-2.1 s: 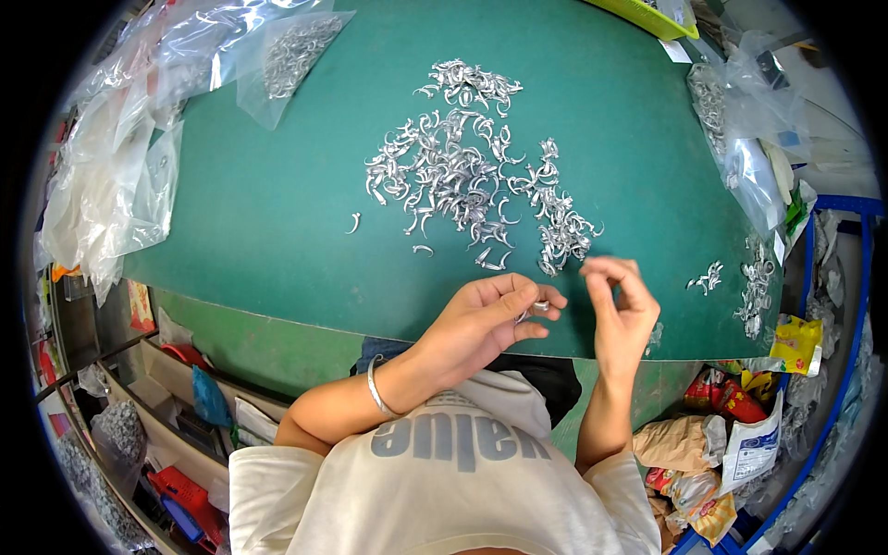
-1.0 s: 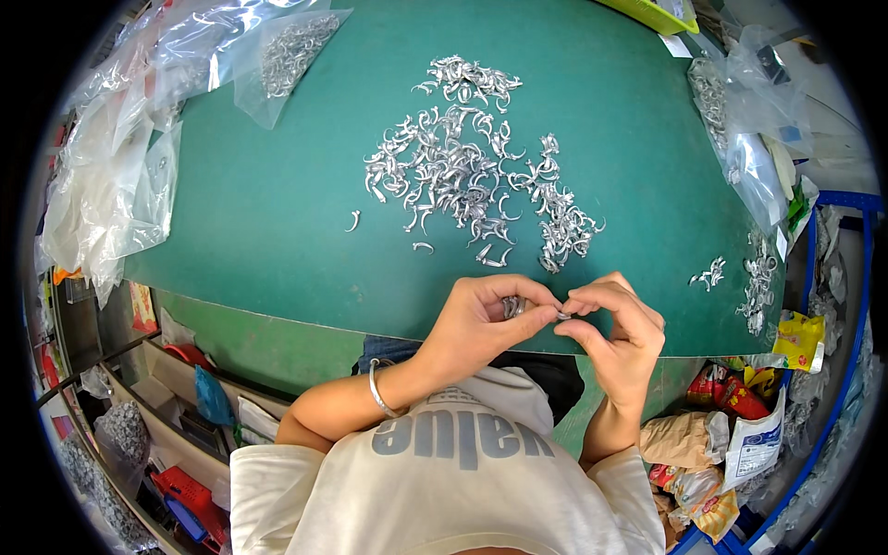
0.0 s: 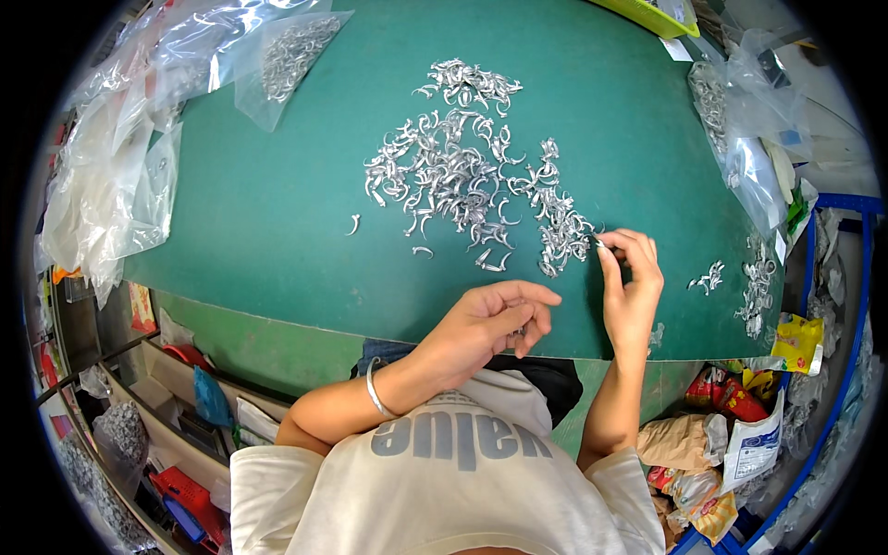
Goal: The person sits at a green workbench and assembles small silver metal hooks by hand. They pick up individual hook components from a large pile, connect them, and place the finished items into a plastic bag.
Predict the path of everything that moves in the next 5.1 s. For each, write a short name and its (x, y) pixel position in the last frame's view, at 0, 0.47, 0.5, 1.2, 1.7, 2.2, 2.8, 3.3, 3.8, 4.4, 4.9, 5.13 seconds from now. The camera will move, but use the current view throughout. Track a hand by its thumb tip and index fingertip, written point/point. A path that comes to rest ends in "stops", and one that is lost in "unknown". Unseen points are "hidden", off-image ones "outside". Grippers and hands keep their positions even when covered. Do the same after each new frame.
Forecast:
handful of silver hooks: (520, 330) (508, 298) (508, 298) (516, 307) hidden hidden (502, 293) (503, 299) stops
small silver hook: (598, 241) (562, 297) (562, 297) (548, 329) hidden hidden hidden hidden hidden hidden hidden hidden
small silver hook: hidden hidden hidden hidden hidden (580, 250) (552, 295) (558, 302) (557, 305) hidden hidden hidden
left hand: (535, 310)/(555, 306) (547, 301)/(549, 285) (547, 301)/(550, 289) (540, 312)/(544, 320) (537, 300)/(552, 298) (536, 299)/(550, 289) (538, 299)/(544, 282) (540, 306)/(547, 292) (538, 304)/(547, 298) (513, 286)/(525, 289) (517, 277)/(538, 296) (518, 280)/(539, 294)
right hand: (601, 252)/(599, 239) (564, 303)/(563, 287) (564, 304)/(563, 288) (587, 237)/(589, 225) (579, 239)/(581, 225) (586, 253)/(585, 239) (558, 309)/(562, 288) (561, 305)/(564, 295) (559, 310)/(565, 303) (598, 243)/(599, 231) (575, 233)/(584, 225) (587, 239)/(591, 238)

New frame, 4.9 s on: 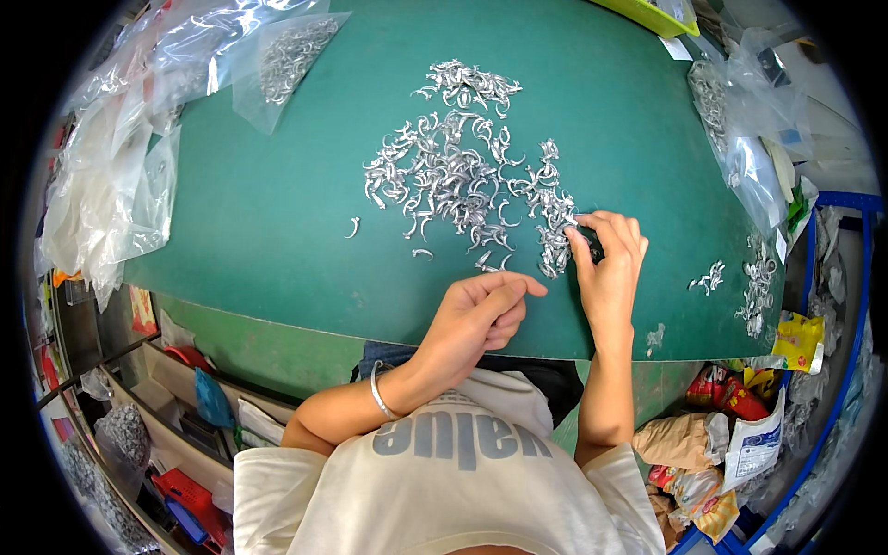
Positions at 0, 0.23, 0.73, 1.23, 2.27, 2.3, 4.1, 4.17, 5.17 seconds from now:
handful of silver hooks: (503, 305) (502, 304) (501, 301) (505, 307) hidden hidden (506, 307) (510, 307) (515, 291)
small silver hook: hidden (584, 239) (553, 303) (558, 309) hidden hidden hidden hidden hidden
small silver hook: hidden hidden hidden hidden (582, 257) (584, 256) (561, 307) (562, 309) hidden
left hand: (518, 280)/(539, 298) (519, 283)/(540, 296) (539, 309)/(545, 291) (542, 316)/(550, 298) (527, 223)/(532, 234) (535, 166)/(535, 184) (548, 314)/(550, 305) (547, 314)/(549, 310) (550, 291)/(559, 275)
right hand: (576, 235)/(585, 227) (588, 241)/(592, 240) (560, 305)/(567, 296) (558, 316)/(567, 302) (581, 272)/(591, 251) (583, 271)/(593, 249) (565, 307)/(568, 297) (563, 306)/(563, 302) (572, 292)/(581, 288)

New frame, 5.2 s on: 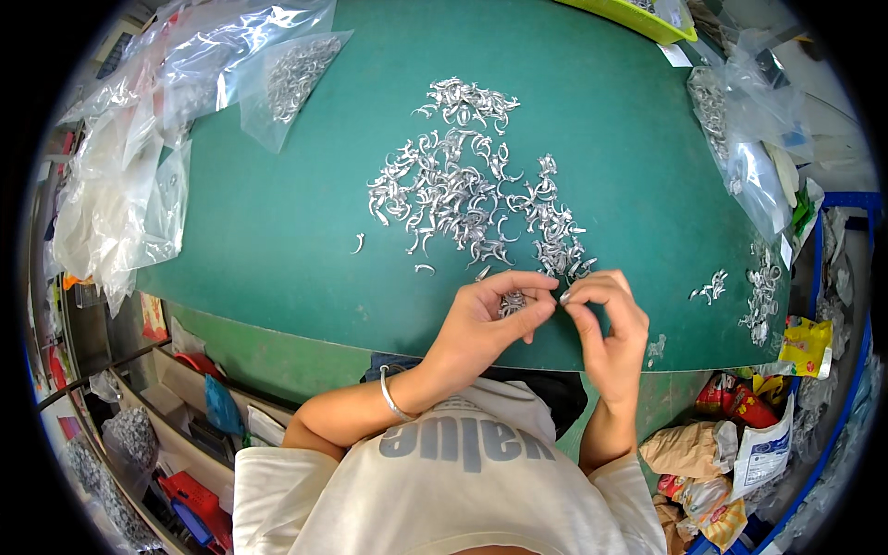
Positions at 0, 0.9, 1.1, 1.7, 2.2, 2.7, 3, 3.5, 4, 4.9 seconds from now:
handful of silver hooks: (512, 304) (520, 330) (518, 334) (514, 303) (519, 312) (517, 315) (513, 316) (507, 317) (526, 311) (524, 315)
small silver hook: (565, 297) (548, 316) (537, 322) hidden hidden hidden hidden hidden hidden hidden
small silver hook: hidden (588, 262) (588, 262) (564, 298) (565, 320) (567, 322) (563, 314) hidden hidden hidden
small silver hook: hidden hidden hidden hidden hidden hidden hidden (584, 285) (569, 311) hidden
left hand: (545, 304)/(555, 288) (537, 298)/(540, 325) (534, 312)/(534, 326) (553, 310)/(558, 290) (553, 321)/(557, 309) (549, 319)/(560, 315) (539, 305)/(557, 312) (519, 285)/(541, 291) (560, 318)/(565, 305) (540, 299)/(551, 299)
right hand: (568, 305)/(576, 300) (569, 314)/(571, 308) (612, 268)/(616, 253) (570, 307)/(579, 301) (566, 324)/(574, 315) (573, 323)/(577, 319) (584, 314)/(589, 311) (590, 290)/(595, 276) (575, 314)/(584, 305) (582, 304)/(594, 293)

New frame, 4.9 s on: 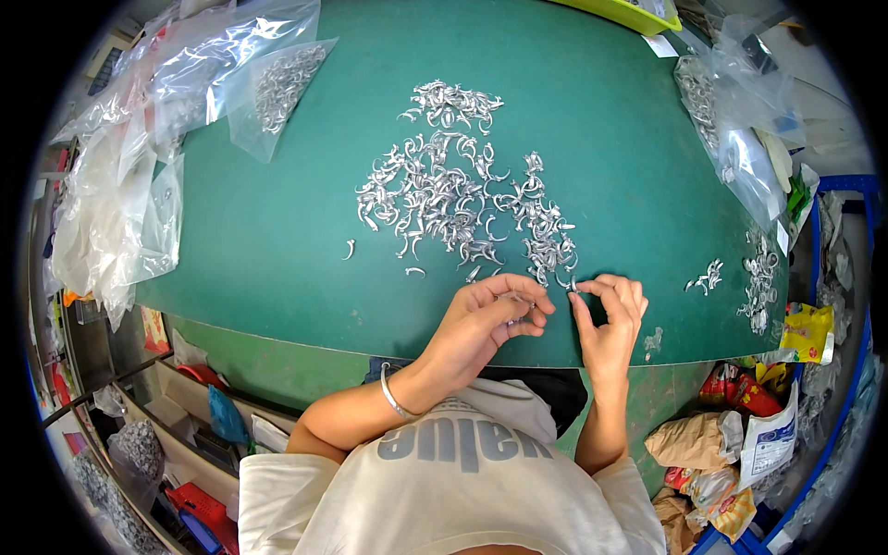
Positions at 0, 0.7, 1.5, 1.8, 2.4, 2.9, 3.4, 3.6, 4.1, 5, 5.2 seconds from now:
handful of silver hooks: (515, 314) (518, 313) (510, 307) (512, 311) (521, 328) (512, 302) (509, 308) (511, 311) (509, 305) (498, 306) (499, 306)
small silver hook: (573, 284) (560, 319) hidden hidden hidden hidden hidden hidden hidden hidden hidden
small silver hook: (561, 282) (561, 282) (555, 301) (556, 316) (540, 324) hidden hidden hidden hidden hidden hidden
small silver hook: hidden hidden (573, 262) (573, 262) (573, 262) (559, 297) (555, 316) (554, 318) (519, 298) hidden hidden
small silver hook: hidden hidden hidden hidden hidden hidden hidden (565, 261) (562, 261) (548, 310) (544, 311)
left hand: (531, 297)/(542, 296) (548, 322)/(550, 319) (540, 310)/(547, 304) (542, 318)/(547, 311) (533, 303)/(541, 318) (537, 306)/(548, 295) (541, 312)/(547, 310) (543, 315)/(543, 316) (531, 309)/(539, 308) (532, 305)/(539, 305) (530, 299)/(538, 308)
right hand: (575, 300)/(586, 288) (559, 325)/(563, 315) (559, 312)/(571, 305) (550, 322)/(566, 310) (571, 286)/(580, 279) (567, 304)/(568, 302) (555, 321)/(559, 310) (554, 321)/(557, 314) (565, 270)/(573, 260) (550, 316)/(551, 305) (547, 318)/(548, 310)

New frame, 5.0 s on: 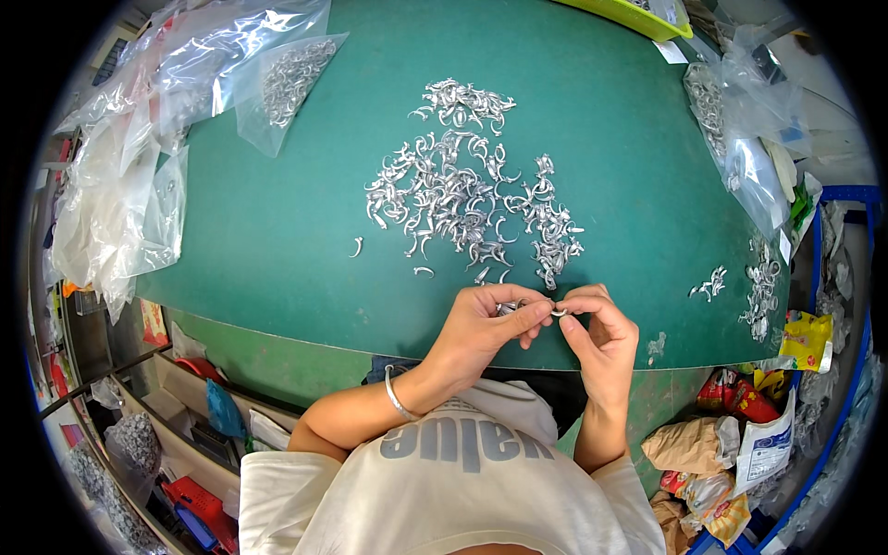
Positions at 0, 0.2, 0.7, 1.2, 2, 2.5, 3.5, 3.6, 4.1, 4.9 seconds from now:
handful of silver hooks: (506, 308) (508, 308) (516, 309) (510, 304) (515, 310) (511, 308) (521, 325) (521, 328) (510, 303) (521, 316)
small silver hook: hidden hidden (569, 252) (583, 273) (561, 316) hidden hidden hidden hidden hidden
small silver hook: hidden hidden hidden hidden (589, 263) (588, 265) (545, 315) hidden hidden hidden
small silver hook: hidden hidden hidden (574, 256) (574, 256) (574, 256) (574, 256) (574, 256) (551, 301) (551, 312)
right hand: (558, 319)/(560, 308) (555, 321)/(556, 313) (575, 262)/(579, 249) (582, 278)/(591, 264) (554, 323)/(565, 309) (592, 277)/(600, 268) (578, 287)/(585, 277) (577, 273)/(587, 262) (557, 316)/(562, 309) (588, 265)/(595, 251)

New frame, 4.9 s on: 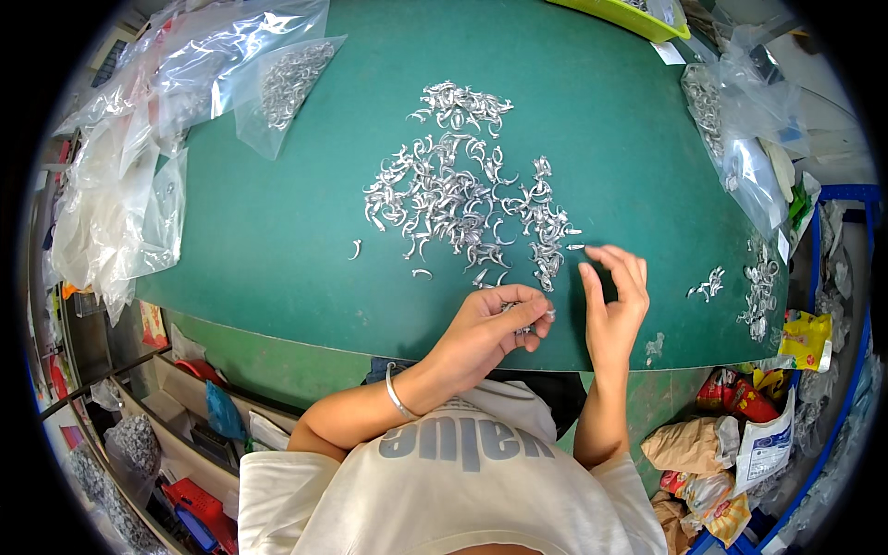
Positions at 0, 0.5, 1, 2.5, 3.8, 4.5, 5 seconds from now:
handful of silver hooks: (519, 318) (502, 301) (518, 327) (520, 327) (516, 320) (505, 308) (506, 308)
small silver hook: (576, 247) (563, 281) (545, 315) hidden hidden hidden hidden
small silver hook: hidden hidden hidden hidden (559, 265) (546, 303) (542, 323)
right hand: (586, 267)/(593, 253) (575, 289)/(580, 285) (565, 305)/(571, 295) (570, 271)/(573, 260) (568, 273)/(571, 265) (563, 311)/(565, 303) (572, 295)/(579, 284)

